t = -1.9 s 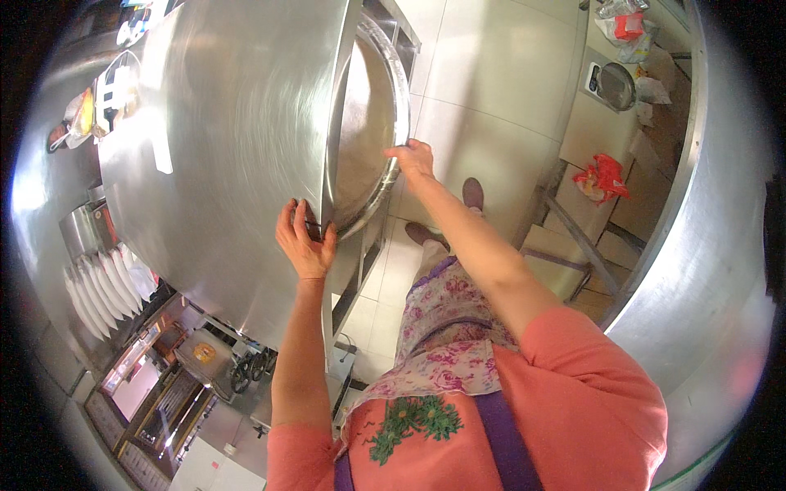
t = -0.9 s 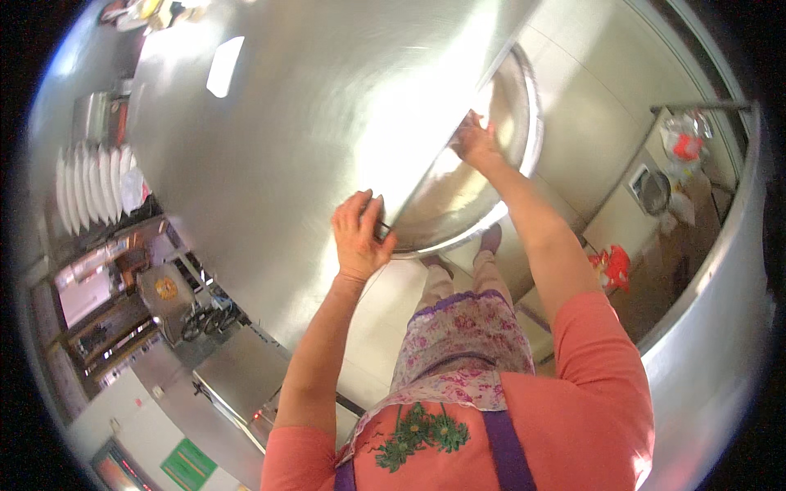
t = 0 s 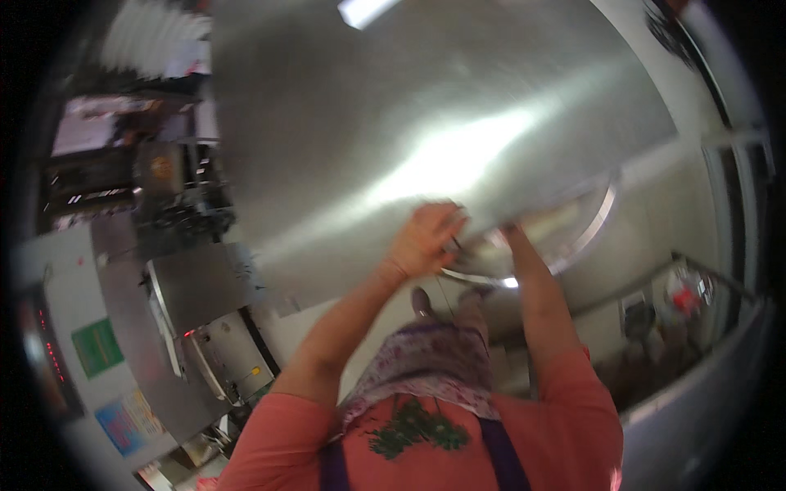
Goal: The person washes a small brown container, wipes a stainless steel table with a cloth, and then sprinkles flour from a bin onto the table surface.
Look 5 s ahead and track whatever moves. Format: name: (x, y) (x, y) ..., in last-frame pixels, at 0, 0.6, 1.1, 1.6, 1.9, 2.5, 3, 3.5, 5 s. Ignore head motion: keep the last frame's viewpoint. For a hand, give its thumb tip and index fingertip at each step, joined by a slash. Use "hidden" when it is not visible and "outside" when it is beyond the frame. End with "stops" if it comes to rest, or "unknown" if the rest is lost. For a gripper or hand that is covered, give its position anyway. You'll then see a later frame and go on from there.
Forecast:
handful of white flour: hidden (515, 220) (536, 230) (426, 181) (277, 149) (230, 85) (200, 58) (211, 36) outside
left hand: (450, 252)/(466, 217) (454, 253)/(465, 221) (312, 339)/(301, 324) (265, 330)/(255, 318) (244, 303)/(236, 292) (269, 344)/(270, 340) (215, 232)/(216, 228) (210, 219)/(213, 218) (205, 92)/(209, 92)
right hand: (495, 196)/(494, 192) (518, 196)/(512, 195) (562, 198)/(553, 190) (486, 151)/(491, 145) (310, 102)/(302, 108) (266, 58)/(274, 61) (246, 28)/(251, 31) (257, 12)/(258, 15) outside

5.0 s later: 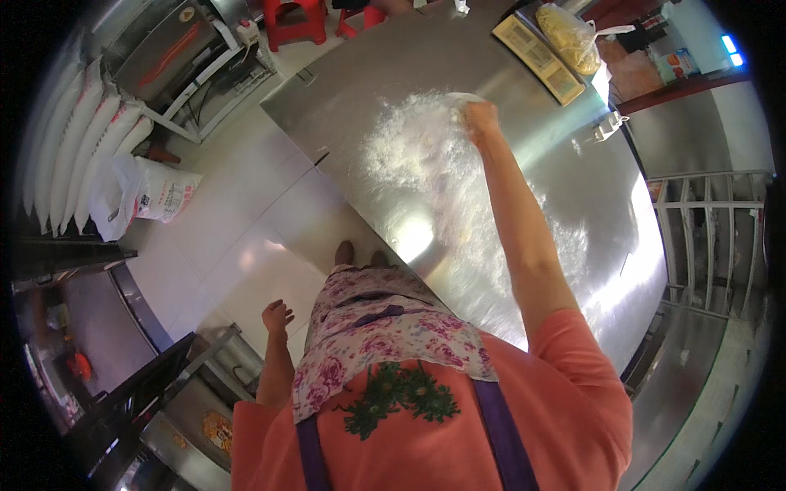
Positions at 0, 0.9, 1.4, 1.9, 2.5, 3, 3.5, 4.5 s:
handful of white flour: (462, 113) (516, 263) (574, 210) (617, 226) (612, 278) (486, 164) (486, 164) (464, 166)
left hand: (282, 306)/(281, 300) (291, 232)/(292, 228) (292, 235)/(294, 231) (287, 248)/(288, 242) (305, 228)/(305, 224) (310, 202)/(306, 192) (444, 183)/(446, 172) (365, 160)/(359, 159)
right hand: (465, 104)/(462, 104) (517, 276)/(514, 277) (573, 216)/(568, 214) (622, 234)/(617, 230) (602, 280)/(598, 276) (518, 192)/(517, 183) (455, 172)/(450, 158) (415, 172)/(418, 153)

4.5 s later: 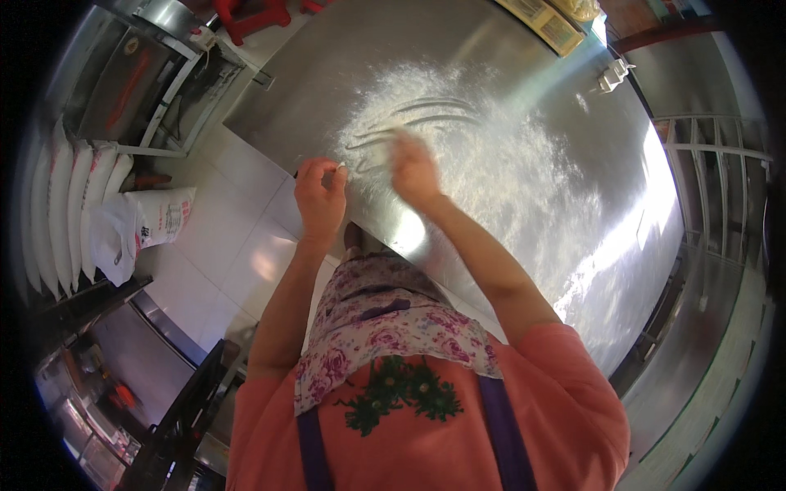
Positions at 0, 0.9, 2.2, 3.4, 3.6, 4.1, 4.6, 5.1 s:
handful of white flour: (454, 153) (469, 167) (591, 300) stops
left hand: (341, 170)/(334, 171) (345, 170)/(341, 170) (582, 352)/(583, 349) (535, 467)/(542, 467) (554, 464)/(557, 463) (618, 396)/(617, 395) (627, 334)/(629, 328) (623, 339)/(624, 335)
right hand: (403, 160)/(402, 139) (528, 202)/(539, 203) (569, 343)/(585, 335) (588, 408)/(593, 407) (589, 410)/(593, 406) (621, 390)/(622, 386) (639, 330)/(640, 326) (609, 287)/(610, 281)

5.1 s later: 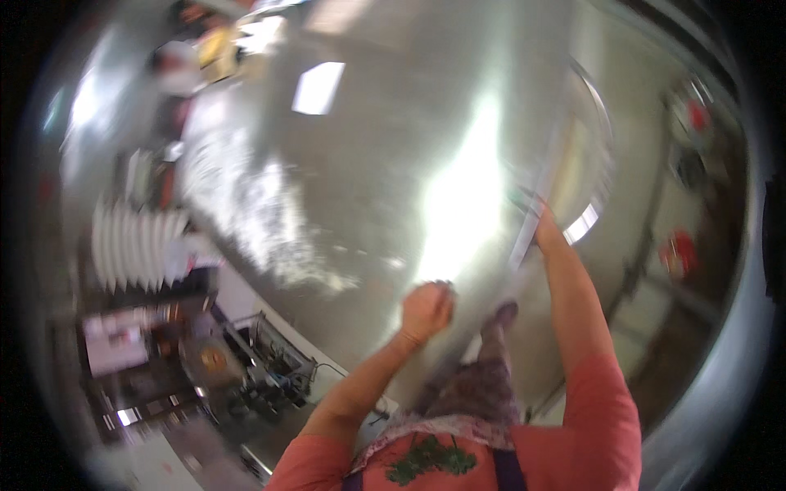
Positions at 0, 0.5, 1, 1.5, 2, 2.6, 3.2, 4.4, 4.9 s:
handful of white flour: hidden hidden (575, 191) (497, 247) (393, 268) (289, 218) (233, 199) (323, 139) (292, 143)
left hand: (450, 296)/(448, 286) (459, 294)/(453, 284) (450, 292)/(446, 289) (342, 397)/(336, 392) (317, 404)/(313, 400) (271, 364)/(272, 362) (249, 307)/(249, 305) (239, 239)/(246, 238) (241, 237)/(243, 238)
right hand: (517, 209)/(517, 198) (526, 225)/(519, 213) (574, 176)/(567, 176) (467, 249)/(460, 250) (357, 291)/(375, 281) (260, 237)/(268, 232) (206, 210)/(210, 210) (318, 132)/(322, 133) (289, 134)/(294, 136)

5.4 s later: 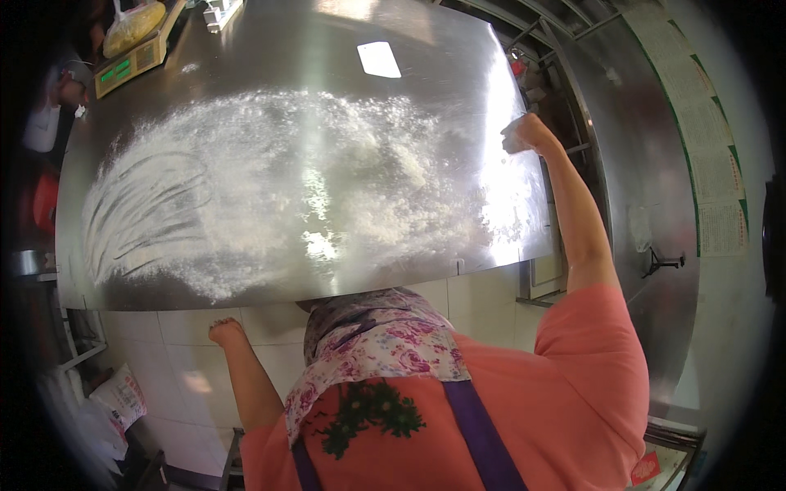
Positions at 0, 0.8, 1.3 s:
handful of white flour: (512, 136) (427, 138) (396, 171)
left hand: (213, 323)/(216, 320) (293, 369)/(300, 368) (327, 401)/(331, 402)
right hand: (507, 142)/(505, 141) (436, 136)/(424, 131) (455, 174)/(455, 168)

